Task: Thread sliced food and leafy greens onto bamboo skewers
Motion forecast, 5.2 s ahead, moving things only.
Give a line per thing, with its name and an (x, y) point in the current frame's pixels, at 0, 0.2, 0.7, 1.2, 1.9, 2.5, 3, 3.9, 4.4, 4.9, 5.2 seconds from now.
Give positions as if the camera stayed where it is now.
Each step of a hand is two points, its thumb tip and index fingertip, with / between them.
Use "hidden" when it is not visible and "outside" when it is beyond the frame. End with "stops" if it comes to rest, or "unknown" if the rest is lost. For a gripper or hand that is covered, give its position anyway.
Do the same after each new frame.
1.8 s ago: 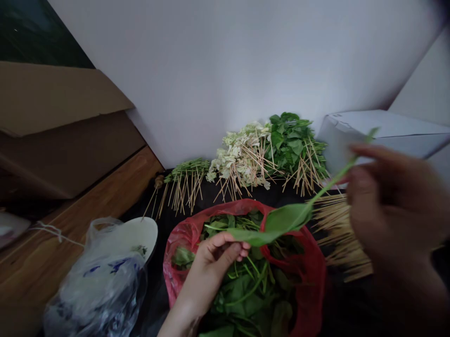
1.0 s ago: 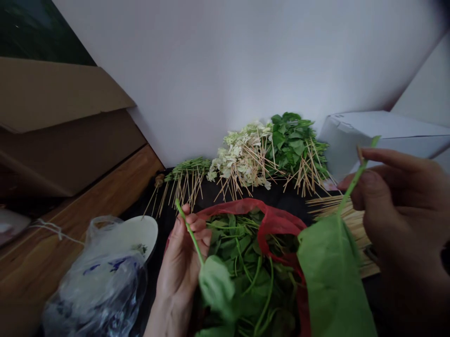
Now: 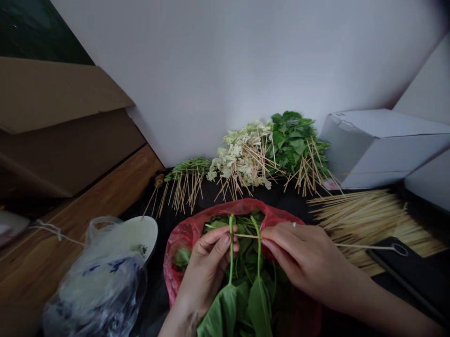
bamboo skewer threaded with greens: (313, 243) (313, 243) (313, 245) (296, 249) (316, 229) (308, 233) (309, 239) (315, 242) (315, 248) (304, 274) (300, 266)
large green leaf with stem: (259, 295) (259, 295) (258, 295) (267, 305) (273, 291) (272, 291) (271, 292) (270, 292) (270, 293) hidden hidden
green leaf with stem: (225, 298) (226, 298) (227, 299) (245, 311) (252, 292) (251, 292) (253, 289) (253, 288) (255, 289) hidden hidden
green leaf with long stem: hidden hidden hidden hidden (220, 231) (186, 256) (232, 284) (230, 285) (235, 286) hidden hidden
left hand: (232, 238)/(232, 228) (233, 239)/(232, 229) (236, 245)/(235, 234) (215, 233)/(217, 220) (207, 222)/(202, 228) (179, 239)/(169, 231) (236, 237)/(234, 224) (237, 241)/(235, 230) (245, 240)/(231, 211) (232, 244)/(241, 241) (246, 257)/(252, 266)
right hand: (270, 242)/(272, 257) (268, 243)/(271, 257) (267, 244)/(256, 246) (268, 250)/(262, 258) (280, 230)/(272, 234) (279, 231)/(271, 236) (273, 242)/(267, 249) (270, 242)/(266, 253) (266, 246)/(256, 253) (299, 269)/(305, 279) (295, 265)/(302, 280)

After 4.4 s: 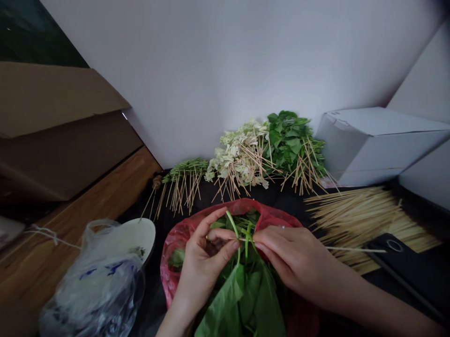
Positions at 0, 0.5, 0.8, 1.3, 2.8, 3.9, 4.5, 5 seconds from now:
bamboo skewer threaded with greens: (309, 246) (297, 272) (293, 265) (289, 261) (303, 234) (301, 243) (288, 235) (285, 227)
large green leaf with stem: (266, 292) hidden hidden hidden (268, 295) (266, 298) (269, 300) (269, 301)
green leaf with long stem: (231, 286) hidden hidden hidden (245, 283) (240, 286) (241, 292) (243, 286)
small leafy green sprig: hidden hidden hidden (214, 235) (227, 265) (229, 270) hidden hidden
left hand: (241, 240)/(227, 212) (229, 245)/(237, 241) (243, 257)/(248, 265) (205, 228)/(189, 213) (231, 238)/(230, 229) (241, 240)/(236, 237) (236, 271)/(240, 263) (191, 237)/(193, 231)
right hand: (261, 246)/(252, 252) (292, 268)/(299, 278) (289, 264)/(296, 278) (287, 260)/(296, 270) (265, 235)/(259, 244) (256, 239)/(251, 250) (262, 231)/(257, 237) (265, 227)/(256, 231)

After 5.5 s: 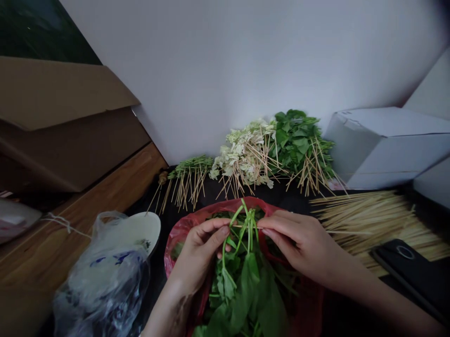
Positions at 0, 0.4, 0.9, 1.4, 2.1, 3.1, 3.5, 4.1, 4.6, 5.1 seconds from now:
bamboo skewer threaded with greens: (299, 231) (299, 232) (299, 233) (301, 236) (296, 281) (290, 229) (290, 231) (290, 231) (294, 232) (293, 234)
left hand: (232, 228)/(233, 223) (231, 227)/(232, 225) (232, 230)/(230, 227) (239, 235)/(241, 225) (237, 242)/(244, 243) (226, 228)/(224, 218) (226, 228)/(223, 218) (227, 230)/(223, 224) (224, 229)/(220, 224) (229, 232)/(223, 226)
right hand: (267, 230)/(258, 236) (268, 229)/(258, 236) (268, 230)/(257, 236) (265, 232)/(256, 239) (290, 281)/(290, 287) (266, 230)/(256, 235) (264, 231)/(252, 234) (264, 231)/(250, 234) stops

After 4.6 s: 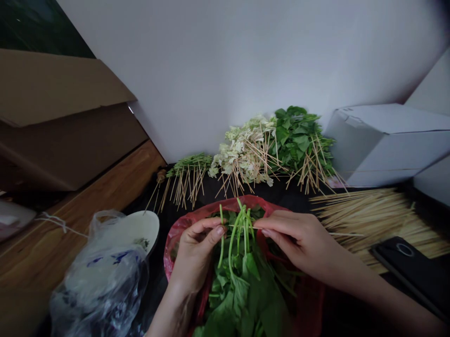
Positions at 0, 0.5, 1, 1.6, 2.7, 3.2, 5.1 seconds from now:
bamboo skewer threaded with greens: (295, 231) (295, 233) (297, 234) (300, 236) (291, 244) (297, 297) (289, 291)
left hand: (224, 228)/(219, 223) (228, 231)/(223, 224) (227, 230)/(223, 225) (230, 233)/(224, 227) (229, 240)/(233, 229) (235, 242)/(239, 240) unknown
right hand: (266, 230)/(252, 232) (265, 231)/(249, 233) (265, 231)/(249, 232) (268, 235)/(252, 239) (269, 242)/(258, 251) (297, 283)/(291, 292) (292, 281)/(286, 289)

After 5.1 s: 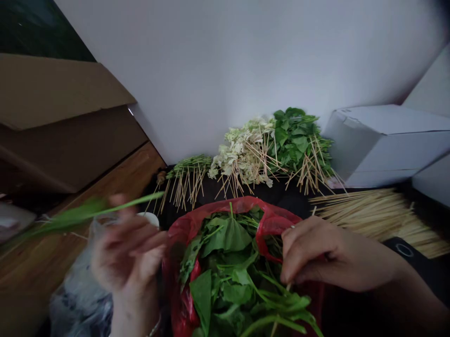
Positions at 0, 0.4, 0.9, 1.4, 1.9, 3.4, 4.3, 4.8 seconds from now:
bamboo skewer threaded with greens: (287, 292) (287, 292) (282, 222) (283, 224) (288, 225) (294, 230) (264, 175) (279, 153)
broad green leaf with short stem: (229, 234) (237, 235) (224, 224) (223, 235) (223, 238) (222, 244) hidden hidden
right hand: (289, 282)/(283, 290) (289, 282)/(283, 290) (272, 223)/(259, 225) (269, 225)/(251, 224) (272, 224)/(252, 220) (269, 227)/(250, 224) (289, 188)/(279, 189) (298, 175)/(291, 171)

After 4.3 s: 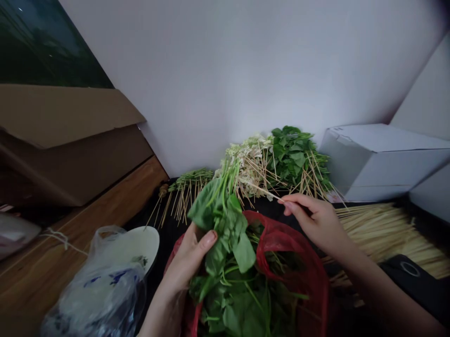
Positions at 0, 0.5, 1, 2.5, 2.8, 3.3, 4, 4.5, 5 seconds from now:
bamboo skewer threaded with greens: (264, 191) (277, 171) (315, 139) (316, 161) stops
bare bamboo skewer: hidden hidden hidden hidden hidden (349, 229) (325, 243) (306, 256) (315, 266)
green sprig with small leaves: hidden hidden hidden hidden hidden (237, 285) (219, 268) (178, 283) hidden
right hand: (288, 204)/(279, 204) (296, 190)/(290, 187) (315, 146)/(313, 148) unknown

